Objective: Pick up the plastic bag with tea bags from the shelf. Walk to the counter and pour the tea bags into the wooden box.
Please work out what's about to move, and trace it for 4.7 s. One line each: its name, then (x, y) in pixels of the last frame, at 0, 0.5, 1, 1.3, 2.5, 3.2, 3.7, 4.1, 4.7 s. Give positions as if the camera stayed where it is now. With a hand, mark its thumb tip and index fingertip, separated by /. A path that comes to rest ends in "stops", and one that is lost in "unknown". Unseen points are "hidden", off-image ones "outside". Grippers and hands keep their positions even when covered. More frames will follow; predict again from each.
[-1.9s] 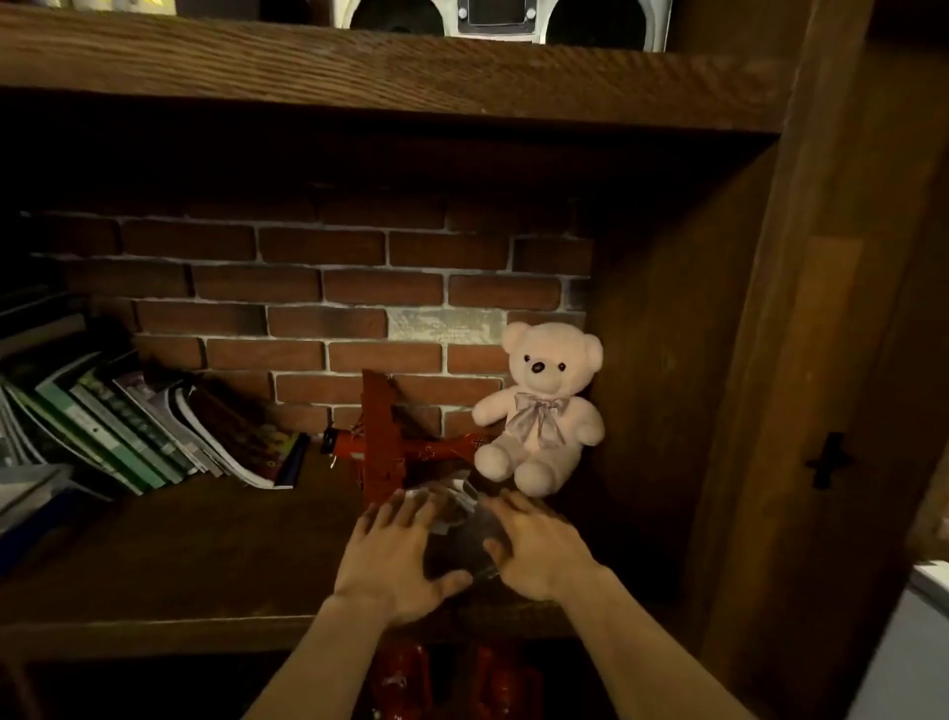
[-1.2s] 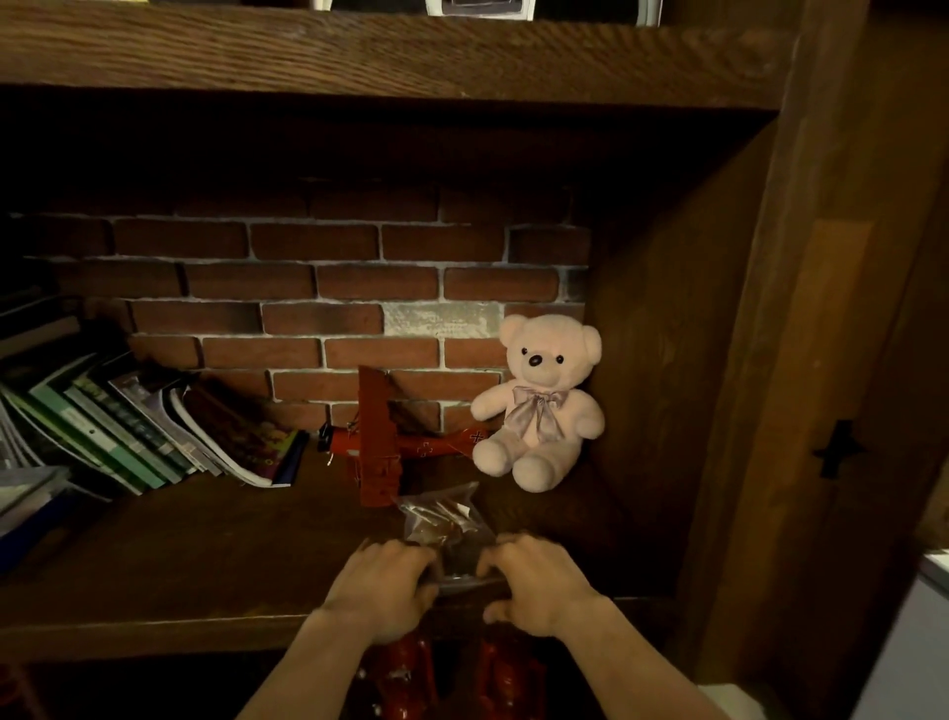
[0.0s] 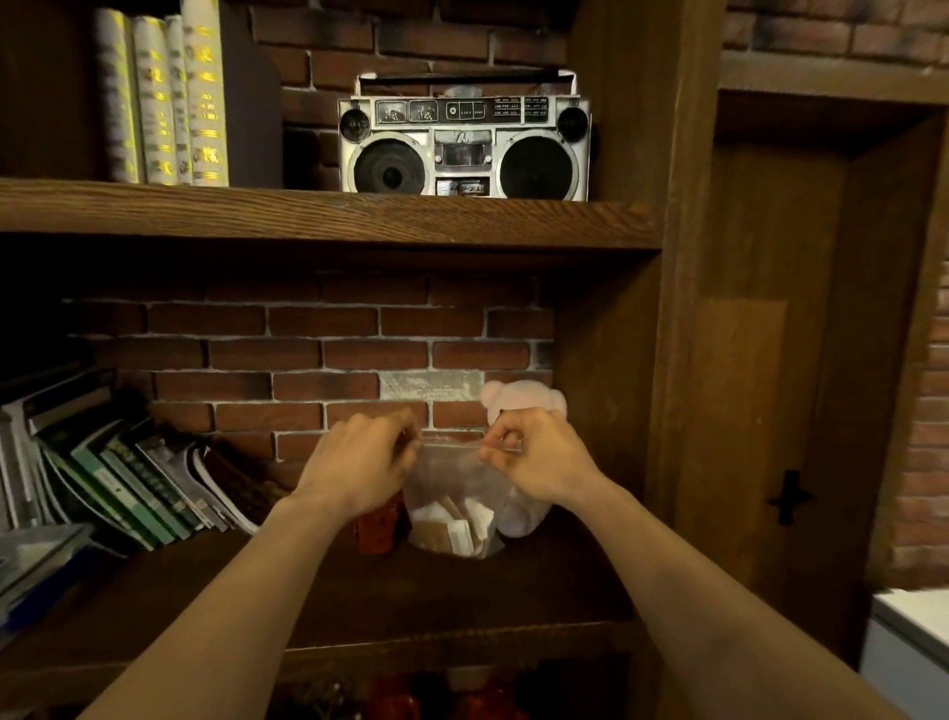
clear plastic zip bag: (454, 497) (438, 524) (540, 609) (678, 630) hidden hidden hidden hidden hidden
bunch of orange and white tea bags: (452, 528) (431, 563) (534, 659) (671, 685) hidden hidden hidden hidden hidden
left hand: (419, 440)/(420, 443) (404, 445)/(402, 448) (508, 515)/(507, 520) (628, 523)/(628, 529) unknown
right hand: (479, 449)/(483, 454) (474, 458)/(474, 465) (591, 535)/(575, 534) (732, 558)/(746, 570) unknown

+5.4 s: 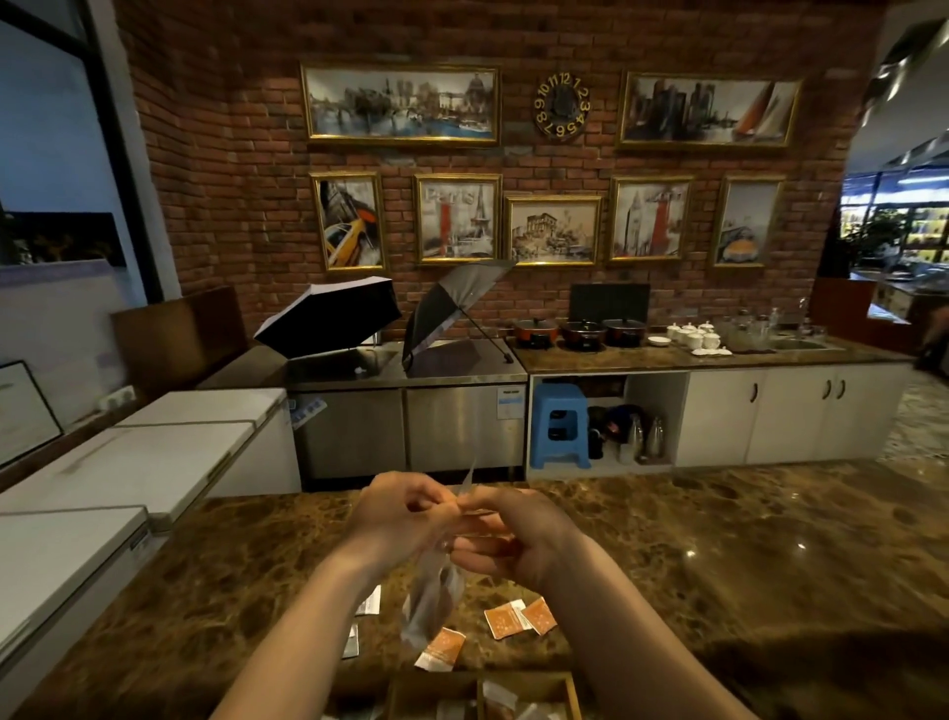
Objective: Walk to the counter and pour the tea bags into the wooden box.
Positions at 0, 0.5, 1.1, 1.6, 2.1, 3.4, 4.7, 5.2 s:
clear plastic zip bag: (436, 576) (437, 546) (449, 505) (453, 454) (443, 651) (525, 667) (625, 536) (764, 667)
bunch of orange and white tea bags: (430, 606) (452, 589) (428, 550) (505, 494) (482, 571) (506, 716) (454, 703) (454, 703)
left hand: (455, 507)/(457, 514) (418, 479)/(421, 495) (416, 443)/(433, 448) (369, 430)/(391, 433) (464, 549)/(454, 519) (502, 600)/(501, 579) (555, 518)/(511, 500) (688, 639)/(683, 594)
right hand: (459, 510)/(457, 508) (471, 481)/(460, 499) (499, 552)/(479, 574) (515, 496)/(499, 495) (512, 576)/(498, 582) (560, 570)/(535, 566) (681, 520)/(684, 490) (780, 659)/(793, 601)

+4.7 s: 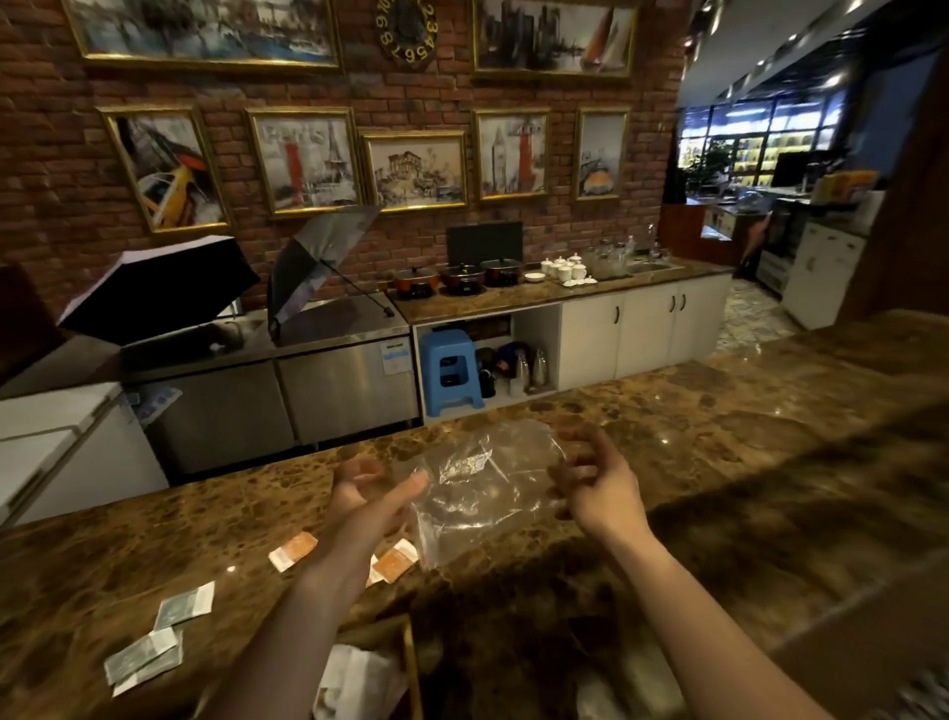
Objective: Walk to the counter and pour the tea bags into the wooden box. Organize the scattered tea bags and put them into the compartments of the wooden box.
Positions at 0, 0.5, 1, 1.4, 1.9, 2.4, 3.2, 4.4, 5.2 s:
clear plastic zip bag: (482, 487) (594, 594) (645, 630) (704, 645) (660, 629) stops
bunch of orange and white tea bags: (353, 683) (353, 683) (353, 683) (382, 684) (419, 686) (395, 688) (401, 676) (431, 689) (431, 689)
left hand: (427, 478)/(387, 464) (567, 572)/(564, 531) (640, 658)/(641, 609) (548, 587)/(557, 555) (356, 710)/(360, 681) (328, 706)/(340, 691) (375, 665)/(366, 646) (407, 673)/(399, 660) (340, 623)/(338, 610)
right hand: (556, 462)/(558, 433) (649, 574)/(662, 521) (704, 623)/(688, 594) (657, 620)/(650, 584) (437, 663)/(401, 617) (399, 679)/(371, 635) (405, 704)/(397, 671) (457, 591)/(448, 586) (457, 586)/(456, 573)

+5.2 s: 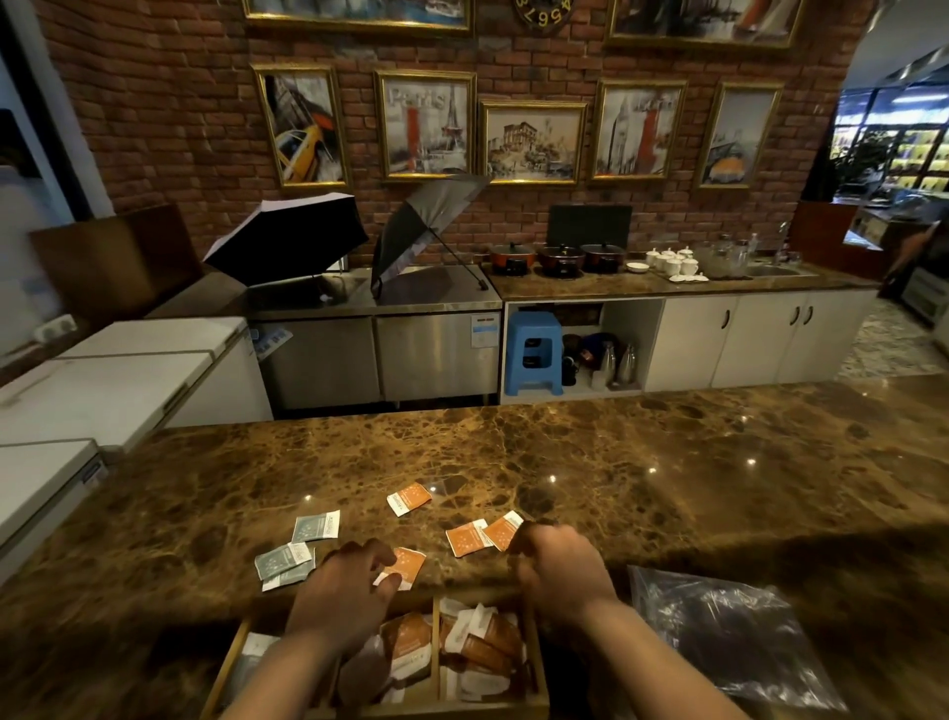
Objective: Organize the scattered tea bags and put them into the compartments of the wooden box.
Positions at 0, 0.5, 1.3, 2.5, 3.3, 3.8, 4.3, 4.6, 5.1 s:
orange tea bag: (402, 567) (415, 579) hidden (391, 533) (394, 661) hidden hidden hidden hidden
orange tea bag: (409, 499) (409, 499) (407, 542) (398, 518) (403, 653) hidden hidden hidden hidden
orange tea bag: (469, 537) (469, 537) (469, 537) (460, 524) (455, 568) (428, 621) hidden hidden hidden
orange tea bag: (504, 530) (513, 542) (511, 591) (479, 545) (473, 577) (451, 614) hidden hidden hidden
gray-green tea bag: (316, 527) (316, 527) (316, 527) (316, 527) (316, 527) (316, 527) (316, 527) (316, 527) (384, 526)
gray-green tea bag: (283, 560) (283, 560) (283, 560) (283, 560) (283, 560) (283, 560) (312, 572) (328, 567) (312, 568)
left hand: (401, 572)/(399, 560) (409, 572)/(401, 561) (396, 507)/(411, 498) (396, 503)/(378, 473) (392, 634)/(383, 612) (383, 600)/(386, 585) (278, 584)/(278, 565) (283, 567)/(292, 544) (246, 559)/(241, 533)
right hand: (517, 551)/(515, 538) (510, 537)/(496, 519) (494, 535)/(498, 529) (451, 513)/(454, 501) (464, 548)/(447, 529) (430, 588)/(420, 567) (383, 579)/(379, 557) (363, 552)/(358, 537) (338, 515)/(334, 499)

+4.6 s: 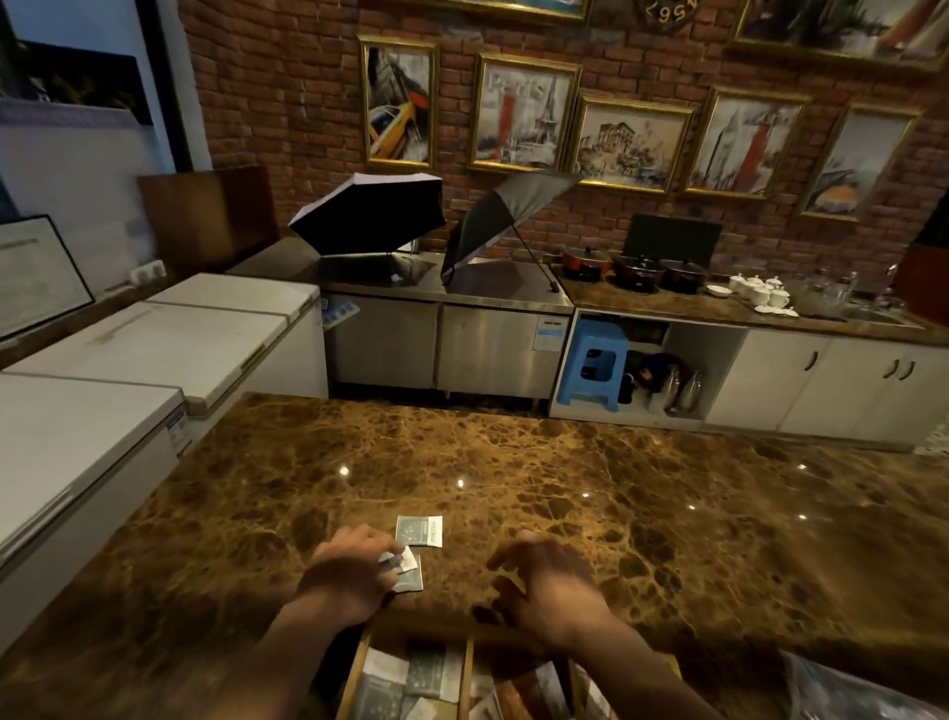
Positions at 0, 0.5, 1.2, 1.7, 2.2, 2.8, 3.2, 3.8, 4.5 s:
bunch of orange and white tea bags: (576, 686) (576, 686) (576, 686) (576, 686) (576, 686) (576, 686) (514, 665) (568, 674) (573, 680)
gray-green tea bag: (420, 530) (433, 512) (398, 531) (445, 522) (440, 574) hidden hidden hidden hidden
gray-green tea bag: (397, 561) (367, 540) (343, 560) (369, 525) (376, 643) hidden hidden hidden hidden
gray-green tea bag: (408, 579) (408, 579) (352, 564) (361, 532) (383, 649) hidden hidden hidden hidden
left hand: (397, 568)/(403, 544) (358, 551)/(359, 525) (354, 571)/(351, 557) (376, 544)/(357, 516) (385, 652)/(387, 613) (402, 592)/(407, 572) (491, 692)/(499, 653) (521, 676)/(529, 656) (512, 648)/(515, 635)
right hand: (493, 572)/(484, 553) (451, 522)/(444, 503) (413, 531)/(404, 523) (468, 516)/(451, 503) (453, 555)/(438, 544) (497, 576)/(488, 560) (539, 682)/(527, 660) (589, 671)/(579, 641) (598, 684)/(588, 648)

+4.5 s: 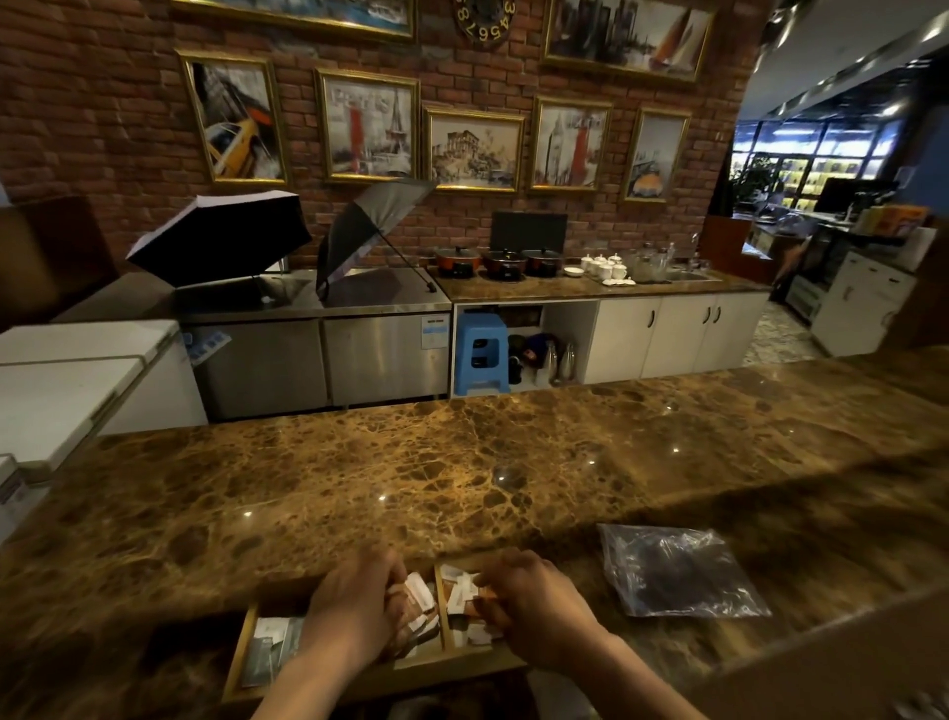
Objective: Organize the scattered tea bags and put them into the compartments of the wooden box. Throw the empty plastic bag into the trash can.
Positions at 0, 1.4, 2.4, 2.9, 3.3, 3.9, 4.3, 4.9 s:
clear plastic zip bag: (679, 572) (679, 572) (653, 596) (668, 589) (682, 493) (676, 350) (676, 303) (676, 260)
bunch of orange and white tea bags: (467, 606) hidden (573, 562) (573, 562) hidden hidden hidden hidden
left hand: (406, 588)/(407, 575) (537, 528)/(508, 453) (654, 611)/(641, 550) (683, 581)/(647, 536) (684, 500)/(676, 447) (681, 363)/(679, 312) (666, 315)/(669, 262) (664, 275)/(672, 211)
right hand: (479, 596)/(472, 573) (614, 525)/(623, 469) (741, 596)/(716, 570) (747, 565)/(734, 563) (766, 484)/(754, 473) (769, 350)/(759, 339) (769, 304)/(761, 285) (774, 265)/(770, 244)

